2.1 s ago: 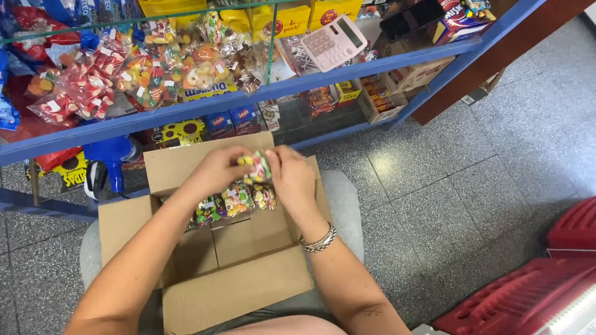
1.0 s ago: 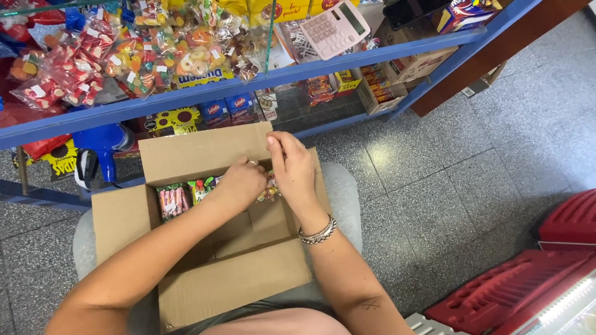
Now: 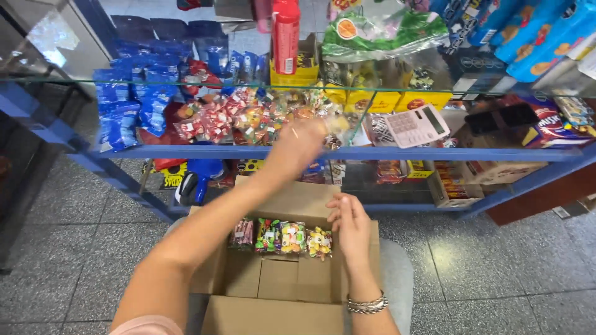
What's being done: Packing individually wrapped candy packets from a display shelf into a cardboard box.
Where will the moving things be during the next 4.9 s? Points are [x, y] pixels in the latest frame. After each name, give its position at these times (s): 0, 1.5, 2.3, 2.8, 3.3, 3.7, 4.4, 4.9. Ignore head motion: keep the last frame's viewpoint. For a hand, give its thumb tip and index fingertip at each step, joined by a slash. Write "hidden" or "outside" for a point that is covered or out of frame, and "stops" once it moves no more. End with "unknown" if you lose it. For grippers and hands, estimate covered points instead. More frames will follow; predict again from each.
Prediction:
yellow and pink candy packet: [331, 128] [327, 235] [332, 234] [332, 234] hidden hidden hidden hidden
green and orange mixed candy packet: hidden hidden hidden [310, 183] [323, 239] [321, 229] stops
left hand: [322, 138]/[324, 135] [323, 222]/[319, 216] [308, 96]/[318, 80] [318, 182]/[323, 167] [323, 235]/[322, 235] [307, 201]/[303, 192] [239, 184]/[231, 177] [242, 179]/[235, 174]
right hand: [347, 200]/[334, 196] [363, 199]/[363, 189] [350, 197]/[347, 188] [364, 196]/[359, 187] [362, 199]/[356, 191] [335, 211]/[354, 197] [326, 215]/[334, 218] [326, 213]/[334, 218]

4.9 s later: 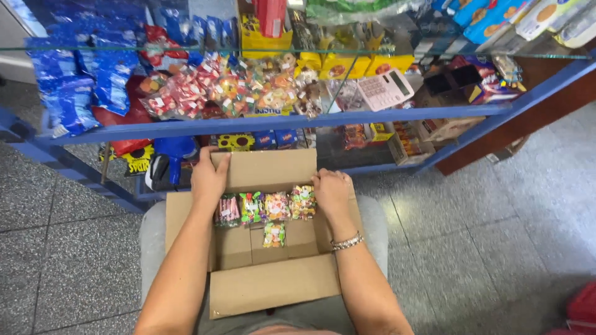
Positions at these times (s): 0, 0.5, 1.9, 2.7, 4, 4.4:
open cardboard box: [266, 231] [269, 217] [262, 209] stops
pastel mixed candy packet: [274, 234] [274, 234] [268, 219] [275, 194] [276, 189] [274, 188]
right hand: [311, 178]/[318, 183] [313, 168]/[319, 173] [278, 209]/[278, 209] [284, 192]/[282, 198] [272, 209]/[277, 212] [283, 182]/[285, 185]

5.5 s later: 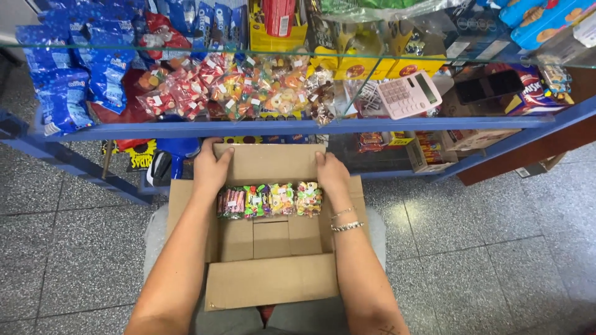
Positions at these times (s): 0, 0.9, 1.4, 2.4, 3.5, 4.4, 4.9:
yellow ring gummy packet: [289, 99] [289, 99] [289, 99] [288, 99] [237, 241] [233, 226] [233, 226]
pink ring gummy packet: hidden hidden hidden hidden hidden [288, 105] [300, 116]
left hand: [231, 148]/[220, 140] [185, 136]/[179, 128] [185, 115]/[173, 100] [281, 113]/[292, 99] [227, 248]/[229, 254] [290, 134]/[285, 129] [297, 122]/[299, 110]

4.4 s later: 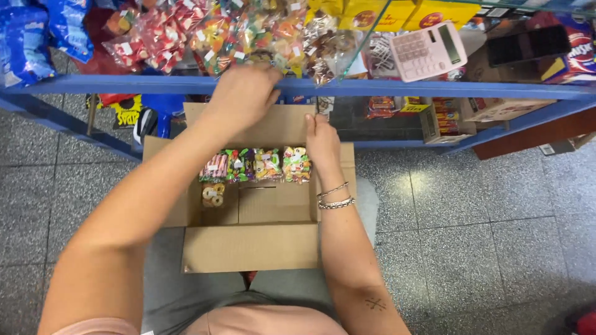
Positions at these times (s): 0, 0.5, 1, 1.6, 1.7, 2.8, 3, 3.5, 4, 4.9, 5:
pink ring gummy packet: [275, 58] [289, 73] [222, 194] [233, 194] stops
orange gummy packet: hidden hidden hidden hidden hidden [284, 24] [286, 10] [270, 23] [215, 196] [216, 197] [212, 194]
left hand: [277, 93]/[270, 88] [284, 80]/[287, 64] [226, 197]/[208, 178] [219, 201]/[228, 200] [219, 203]/[231, 201] [271, 64]/[274, 56] [282, 44]/[299, 15] [262, 18]/[271, 14] [205, 207]/[206, 200] [226, 186]/[223, 186] [238, 162]/[234, 162]

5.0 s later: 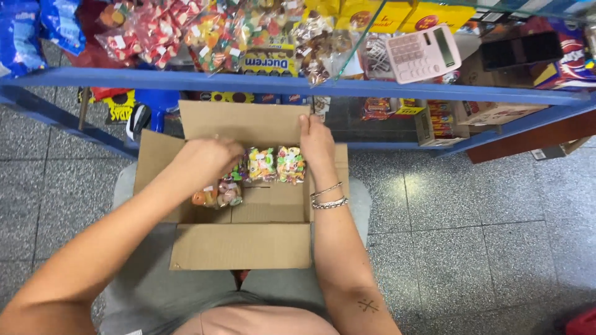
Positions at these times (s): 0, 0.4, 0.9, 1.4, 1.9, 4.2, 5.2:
open cardboard box: [244, 186] [247, 186] [253, 187] [248, 186] [245, 185] [248, 193] [256, 190]
pastel ring gummy packet: hidden [283, 12] [291, 8] [236, 156] [228, 193] stops
left hand: [234, 160]/[230, 161] outside/[274, 4] [296, 1]/outside [238, 153]/[241, 145] [214, 185]/[216, 180] outside [260, 36]/[265, 11]

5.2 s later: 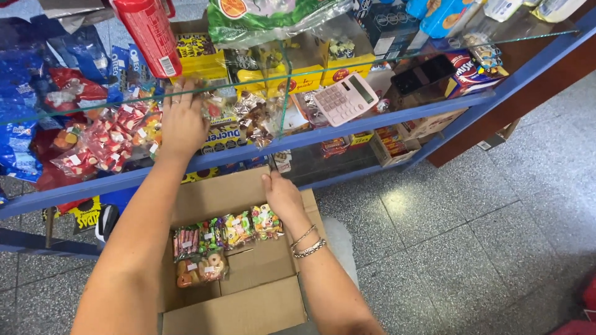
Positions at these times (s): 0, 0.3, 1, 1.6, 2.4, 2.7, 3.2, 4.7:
red and white gummy packet: [210, 104] [219, 109] [214, 105] [231, 274] [238, 260] stops
clear bag of assorted fruit gummies: [151, 132] [151, 132] [151, 132] [151, 132] [151, 132] [151, 132] [151, 132] [164, 133]
left hand: [202, 118]/[202, 98] [211, 115]/[219, 104] [215, 111]/[208, 106] [228, 275]/[227, 264] [222, 272]/[229, 275] [234, 270]/[238, 271] [231, 138]/[200, 112] [197, 157]/[207, 141]

